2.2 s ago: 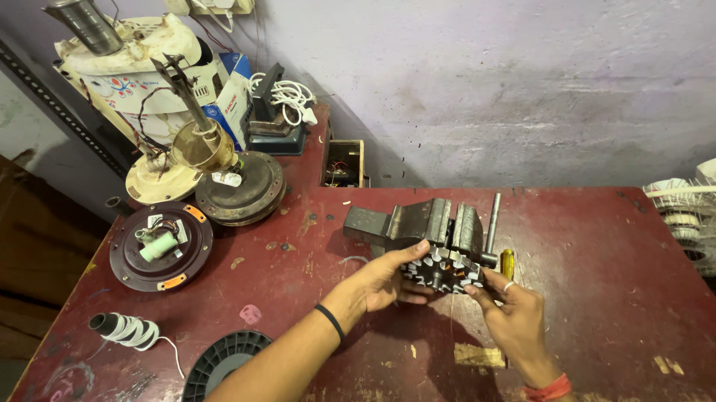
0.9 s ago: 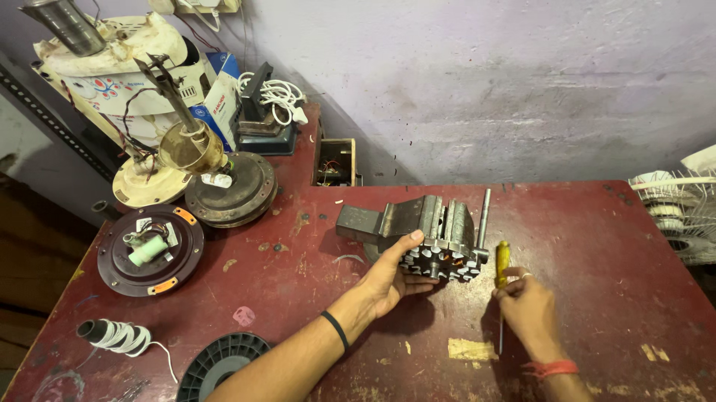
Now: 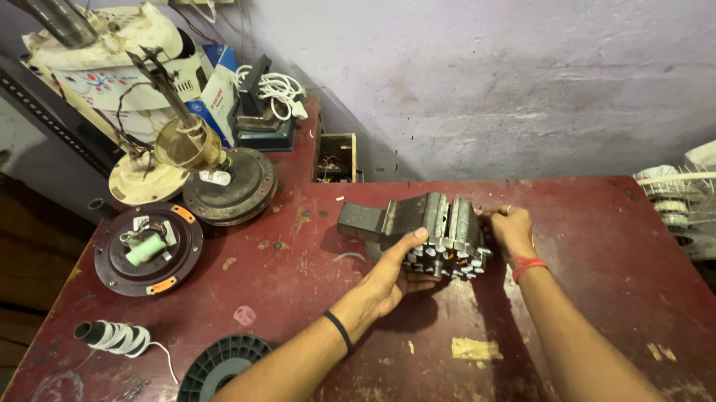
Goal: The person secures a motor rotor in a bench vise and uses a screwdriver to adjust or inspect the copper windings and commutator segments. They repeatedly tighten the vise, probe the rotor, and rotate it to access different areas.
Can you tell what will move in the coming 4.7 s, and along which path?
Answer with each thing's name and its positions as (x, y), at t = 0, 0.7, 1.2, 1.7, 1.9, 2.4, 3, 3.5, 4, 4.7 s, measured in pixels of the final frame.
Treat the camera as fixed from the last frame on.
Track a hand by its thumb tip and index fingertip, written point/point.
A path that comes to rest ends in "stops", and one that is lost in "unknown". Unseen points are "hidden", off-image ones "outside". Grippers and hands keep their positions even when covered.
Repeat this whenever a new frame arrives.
right hand: (481, 211)/(481, 212) (498, 237)/(495, 232) (485, 332)/(474, 306) (493, 272)/(500, 254) (502, 207)/(518, 189) (483, 215)/(489, 197) (489, 310)/(492, 279) (505, 221)/(529, 199) (486, 215)/(490, 200) (488, 318)/(485, 303)

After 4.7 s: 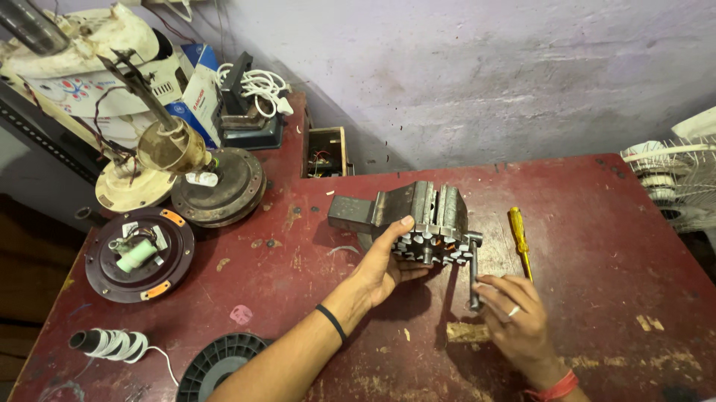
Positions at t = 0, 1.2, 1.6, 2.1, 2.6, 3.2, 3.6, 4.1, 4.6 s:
left hand: (408, 221)/(423, 232) (405, 222)/(420, 228) (407, 220)/(419, 227) (409, 220)/(426, 230) (410, 219)/(428, 231) (370, 200)/(371, 225) (372, 204)/(373, 224) (387, 200)/(377, 194) (427, 186)/(417, 188)
right hand: (477, 298)/(474, 284) (484, 160)/(470, 166) (486, 163)/(459, 191) (475, 165)/(468, 162) (473, 179)/(468, 171) (473, 178)/(461, 187) (471, 165)/(466, 163) (452, 162)/(450, 173) (455, 161)/(471, 150)

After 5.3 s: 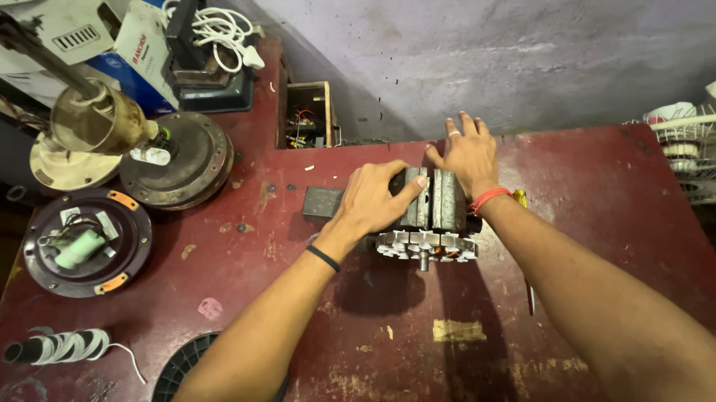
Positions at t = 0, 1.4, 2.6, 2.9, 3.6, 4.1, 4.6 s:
steel bench vise with handle: (414, 208) (415, 209) (411, 200) (414, 202) (393, 192) stops
thin copper wire: hidden hidden hidden hidden (422, 330) (459, 272) (481, 242)
left hand: (424, 181)/(405, 173) (428, 184)/(410, 176) (426, 185)/(406, 175) (420, 180)/(404, 171) (424, 315)/(464, 293) (451, 291)/(447, 271) (436, 265)/(471, 246)
right hand: (428, 149)/(449, 120) (421, 147)/(448, 131) (443, 123)/(439, 133) (534, 190)/(534, 186) (424, 336)/(414, 328) (470, 278)/(462, 273) (487, 243)/(481, 243)

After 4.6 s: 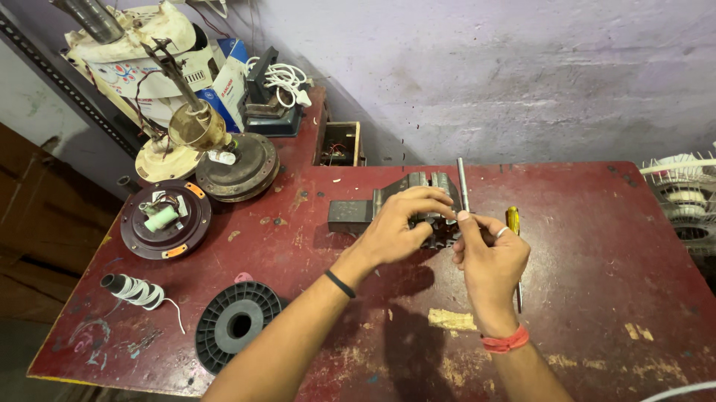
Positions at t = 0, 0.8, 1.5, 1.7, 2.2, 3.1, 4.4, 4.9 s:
thin copper wire: (459, 217) (422, 246) (395, 272) (400, 274) (413, 267) (397, 257) (422, 254) (429, 241)
left hand: (423, 228)/(449, 215) (401, 220)/(422, 204) (383, 240)/(415, 207) (383, 237)/(410, 208) (409, 239)/(411, 214) (394, 234)/(413, 211) (420, 257)/(412, 259) (426, 234)/(440, 255)
right hand: (463, 216)/(460, 219) (427, 248)/(425, 242) (406, 240)/(403, 246) (411, 241)/(408, 248) (419, 267)/(419, 260) (400, 258)/(408, 250) (442, 238)/(431, 209) (446, 236)/(426, 212)

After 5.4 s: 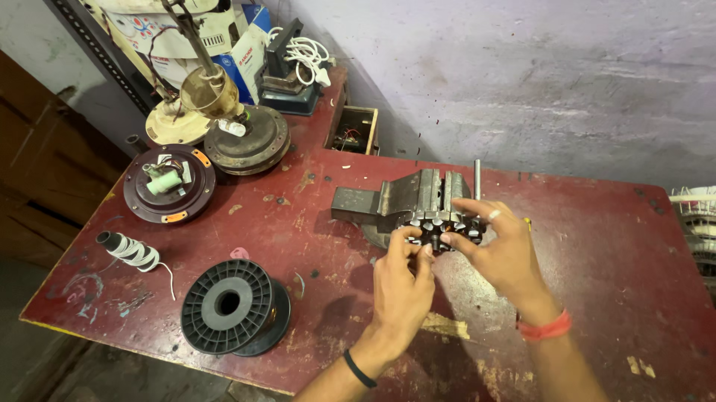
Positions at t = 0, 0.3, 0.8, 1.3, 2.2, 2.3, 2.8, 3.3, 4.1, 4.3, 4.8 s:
thin copper wire: (426, 250) (440, 259) (419, 246) (427, 235) (409, 276) (408, 276) (411, 289) (436, 269) (442, 290) (429, 310) (459, 280)
left hand: (430, 244)/(422, 233) (432, 248)/(425, 237) (420, 216)/(431, 197) (412, 194)/(412, 192) (425, 211)/(436, 205) (427, 204)/(427, 197) (442, 199)/(459, 204) (435, 202)/(463, 200) (454, 255)/(441, 260) (437, 246)/(438, 239) (453, 254)/(451, 233)
right hand: (448, 234)/(458, 201) (449, 263)/(453, 253) (423, 251)/(424, 243) (428, 239)/(424, 230) (420, 232)/(423, 210) (425, 237)/(427, 223) (441, 255)/(438, 248) (458, 255)/(453, 254) (434, 338)/(431, 344) (425, 344)/(425, 351) (464, 297)/(457, 300)

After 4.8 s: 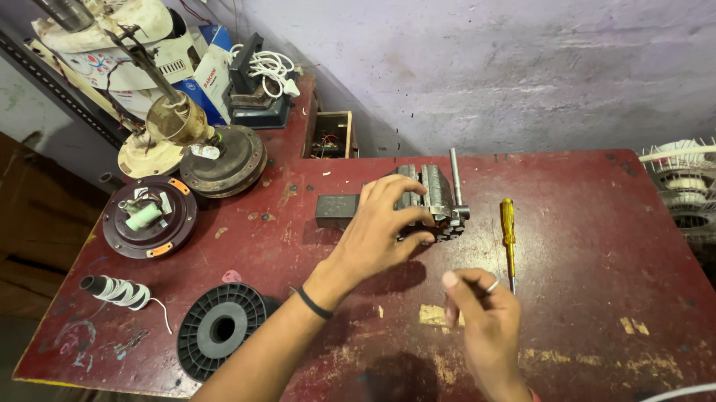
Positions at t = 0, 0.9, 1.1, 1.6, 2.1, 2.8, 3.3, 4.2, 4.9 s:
thin copper wire: (442, 268) (408, 287) (407, 283) (424, 236) (418, 235) (394, 281) (406, 238) (408, 256) (416, 271)
left hand: (431, 244)/(425, 224) (403, 216)/(432, 201) (398, 217)/(430, 200) (401, 238)/(434, 216) (392, 219)/(422, 199) (377, 234)/(412, 203) (383, 240)/(413, 206) (432, 229)/(412, 210) (422, 236)/(412, 211)
right hand: (449, 284)/(443, 288) (441, 242)/(441, 229) (427, 245)/(429, 232) (426, 239)/(432, 229) (420, 239)/(429, 227) (410, 233)/(407, 231) (409, 239)/(407, 236) (407, 260)/(407, 258) (413, 286)/(408, 281)

